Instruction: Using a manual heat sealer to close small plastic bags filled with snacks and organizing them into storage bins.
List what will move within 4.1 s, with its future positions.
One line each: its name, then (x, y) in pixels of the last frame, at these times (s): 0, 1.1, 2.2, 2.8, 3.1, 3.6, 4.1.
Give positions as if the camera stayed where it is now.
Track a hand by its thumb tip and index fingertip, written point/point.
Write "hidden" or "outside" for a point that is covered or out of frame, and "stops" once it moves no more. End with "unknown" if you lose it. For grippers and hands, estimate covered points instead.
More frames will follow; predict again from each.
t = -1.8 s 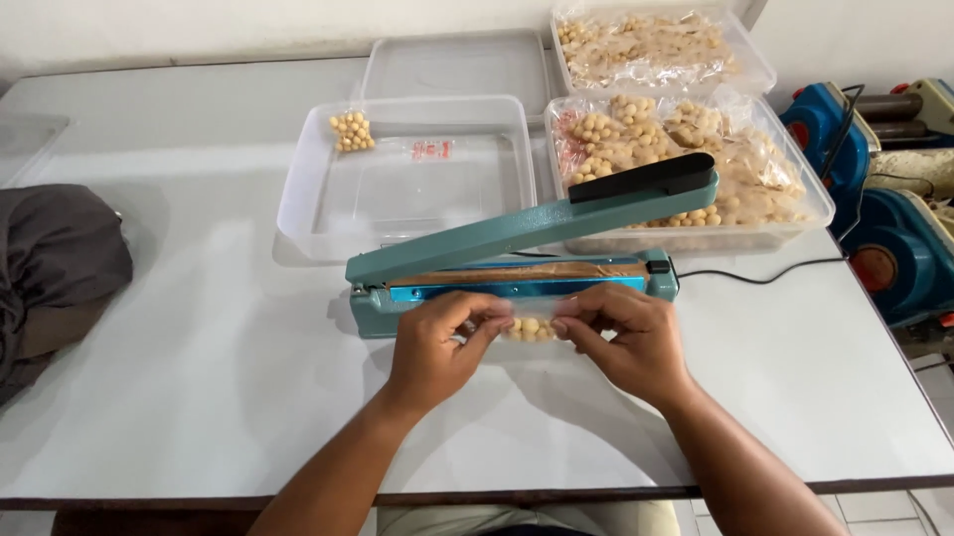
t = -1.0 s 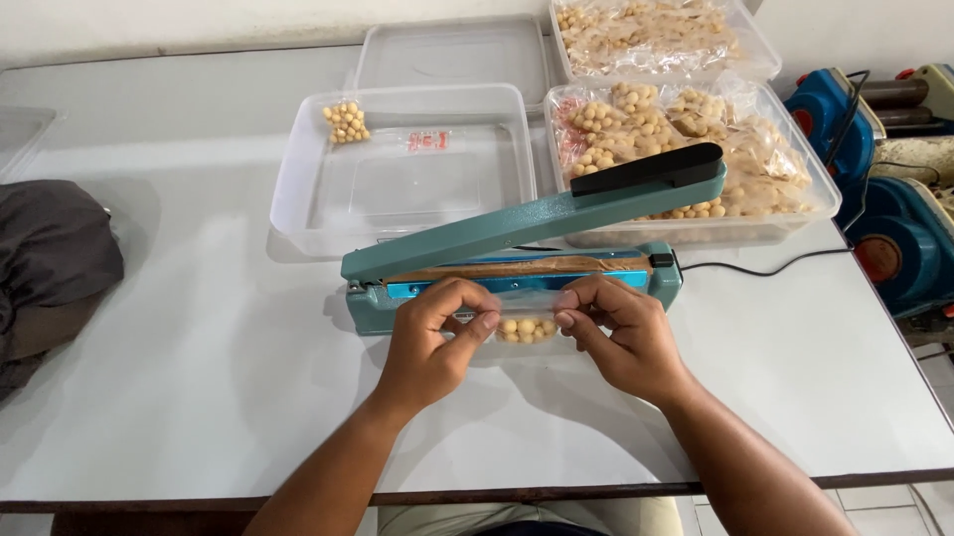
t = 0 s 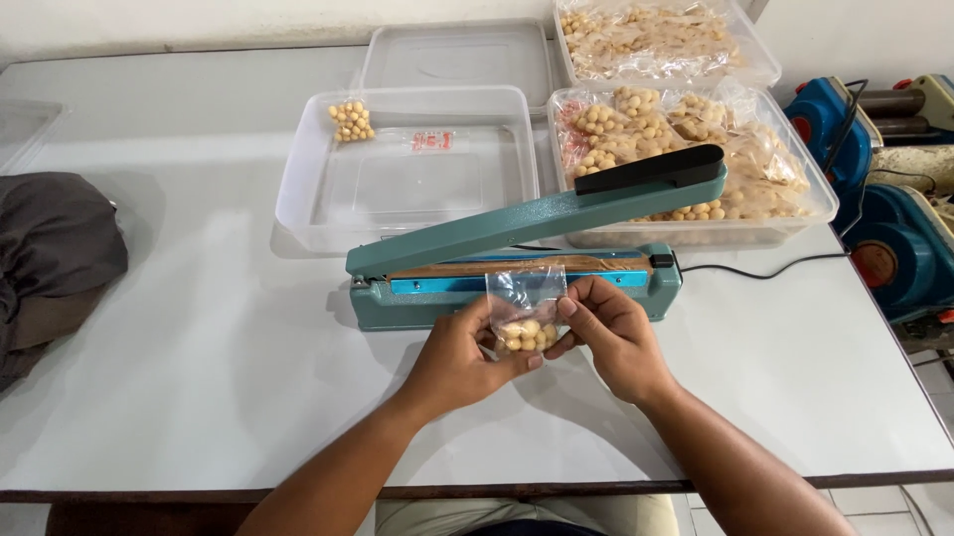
small clear bag of round snacks: (526, 323) (494, 301) (464, 299) stops
teal heat sealer arm with black handle: (543, 217) (543, 217) (543, 217) (543, 217) (543, 217) (537, 222) (525, 237)
left hand: (537, 362)/(518, 327) (510, 327)/(492, 317) (475, 313)/(467, 316) (463, 314)/(465, 309) stops
right hand: (565, 300)/(558, 309) (522, 332)/(541, 314) (537, 331)/(551, 316) (644, 245)/(674, 206) (612, 232)/(644, 121) (584, 245)/(632, 132) (581, 265)/(614, 164)

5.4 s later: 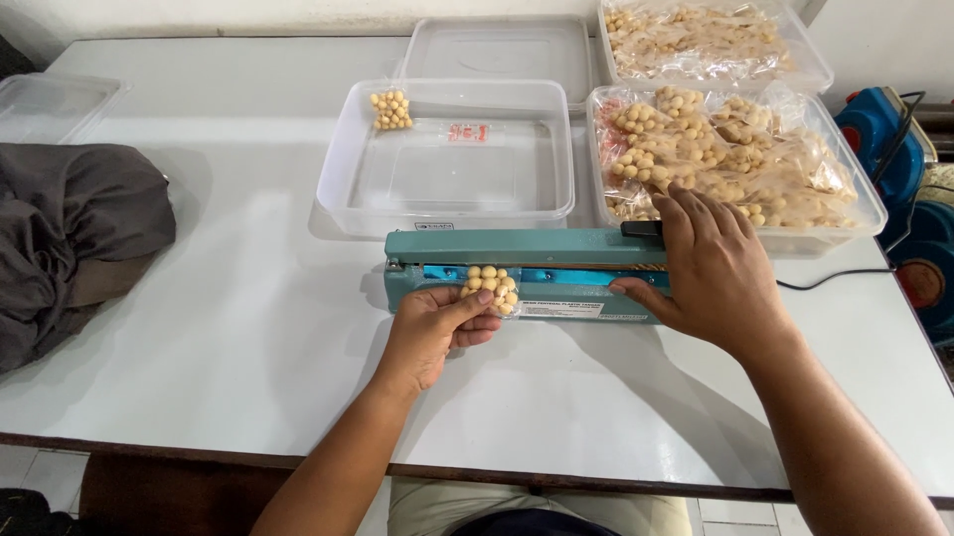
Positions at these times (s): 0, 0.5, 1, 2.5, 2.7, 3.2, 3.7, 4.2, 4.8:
teal heat sealer arm with black handle: (555, 246) (552, 248) (552, 248) (553, 248) (552, 249) (554, 249) (558, 248) (574, 217) (583, 215)
left hand: (490, 295)/(493, 298) (490, 295)/(492, 302) (495, 303)/(485, 325) (497, 310)/(454, 303) (506, 310)/(467, 254) (512, 342)/(496, 244) (502, 315)/(491, 243) (501, 315)/(476, 292) (468, 298)/(446, 337)
right hand: (612, 284)/(659, 197) (604, 291)/(657, 208) (601, 301)/(657, 214) (598, 307)/(657, 213) (597, 308)/(657, 213) (600, 312)/(659, 216) (606, 300)/(660, 200) (604, 250)/(667, 146) (516, 332)/(526, 317)

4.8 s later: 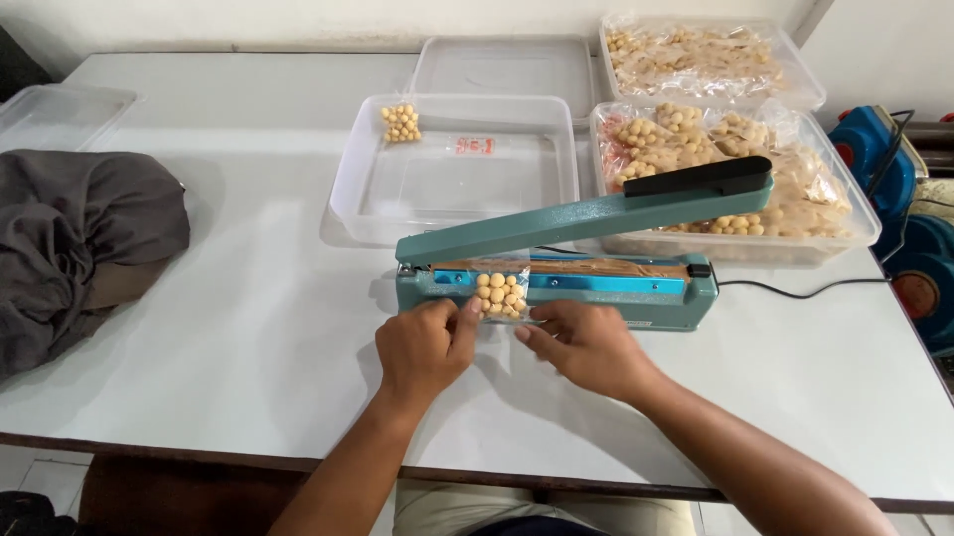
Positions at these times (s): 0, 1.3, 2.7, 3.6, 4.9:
left hand: (478, 301)/(455, 339) (459, 290)/(474, 322) (488, 301)/(499, 324) (508, 333)/(488, 316) (492, 327)/(492, 341)
right hand: (525, 334)/(534, 321) (495, 274)/(505, 323) (505, 294)/(511, 325) (541, 352)/(536, 315) (580, 307)/(576, 313)

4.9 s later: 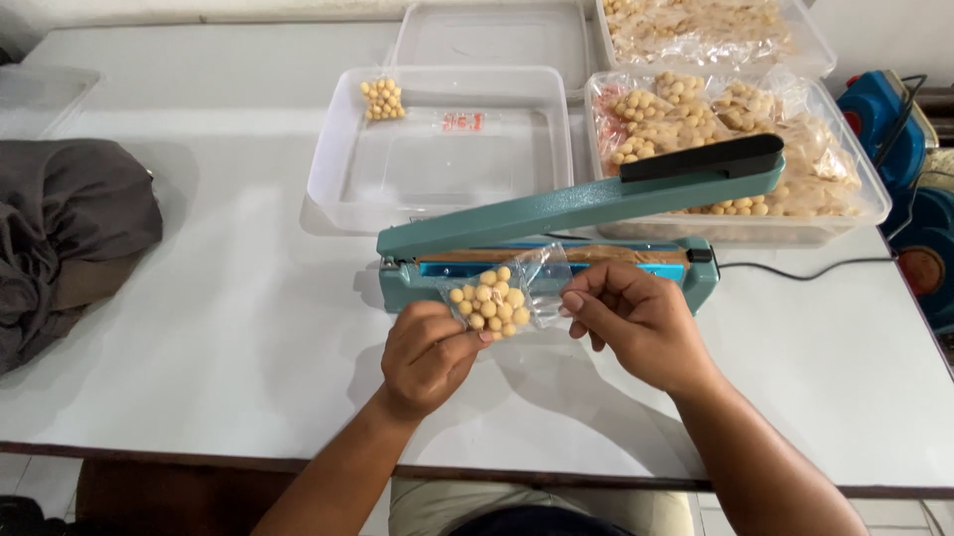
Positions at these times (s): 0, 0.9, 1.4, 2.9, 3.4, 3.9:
small clear bag of round snacks: (496, 299) (499, 309) (513, 313) (526, 333) (512, 349) (513, 358)
left hand: (480, 325)/(481, 340) (476, 319)/(451, 322) (502, 340)/(494, 307) (525, 349)/(519, 326) (529, 362)/(513, 343) (534, 364)/(501, 311)
right hand: (575, 298)/(571, 304) (579, 318)/(569, 301) (527, 329)/(531, 306) (571, 278)/(569, 278) (541, 340)/(546, 318) (541, 344)/(531, 334)

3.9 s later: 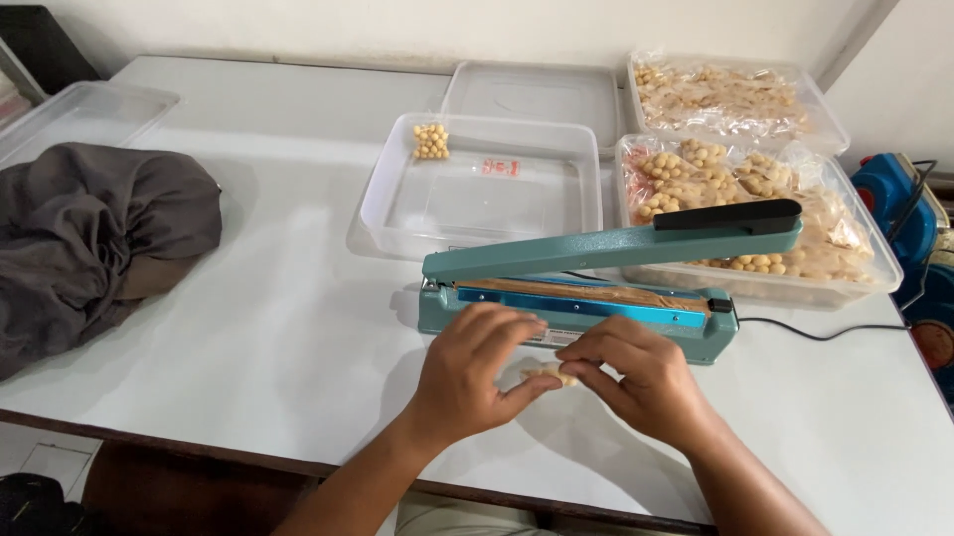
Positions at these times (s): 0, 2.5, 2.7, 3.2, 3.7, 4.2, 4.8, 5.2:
small clear bag of round snacks: (549, 374) (474, 140) stops
small clear bag of round snacks: hidden hidden hidden hidden (715, 149) (715, 149) (712, 141) (779, 82)
left hand: (566, 382)/(539, 331) (547, 137)/(549, 103) (618, 318)/(627, 299) (615, 411)/(627, 377) (584, 414)/(572, 407) (589, 402)/(575, 394) (592, 404)/(589, 389) (617, 394)/(612, 376)
right hand: (572, 365)/(563, 356) (607, 419)/(593, 412) (662, 403)/(647, 393) (854, 196)/(859, 193) (773, 183)/(762, 178) (757, 167)/(748, 159) (740, 118)/(735, 136) (831, 43)/(795, 56)

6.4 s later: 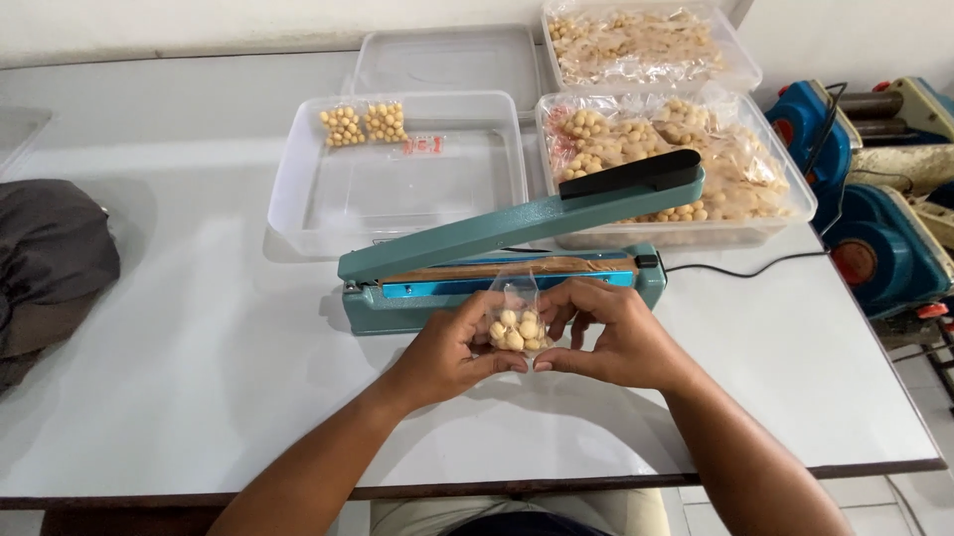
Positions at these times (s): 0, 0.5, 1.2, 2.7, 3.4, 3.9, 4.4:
left hand: (528, 363)/(519, 303) (521, 334)/(523, 304) (537, 361)/(528, 319) (489, 299)/(492, 294) (488, 296)/(492, 282) (483, 298)/(490, 291) (483, 296)/(490, 290)
right hand: (536, 367)/(537, 314) (527, 351)/(538, 316) (529, 335)/(537, 316) (556, 293)/(551, 301) (552, 299)/(550, 299) (550, 297)/(548, 286) (549, 294)/(544, 289)

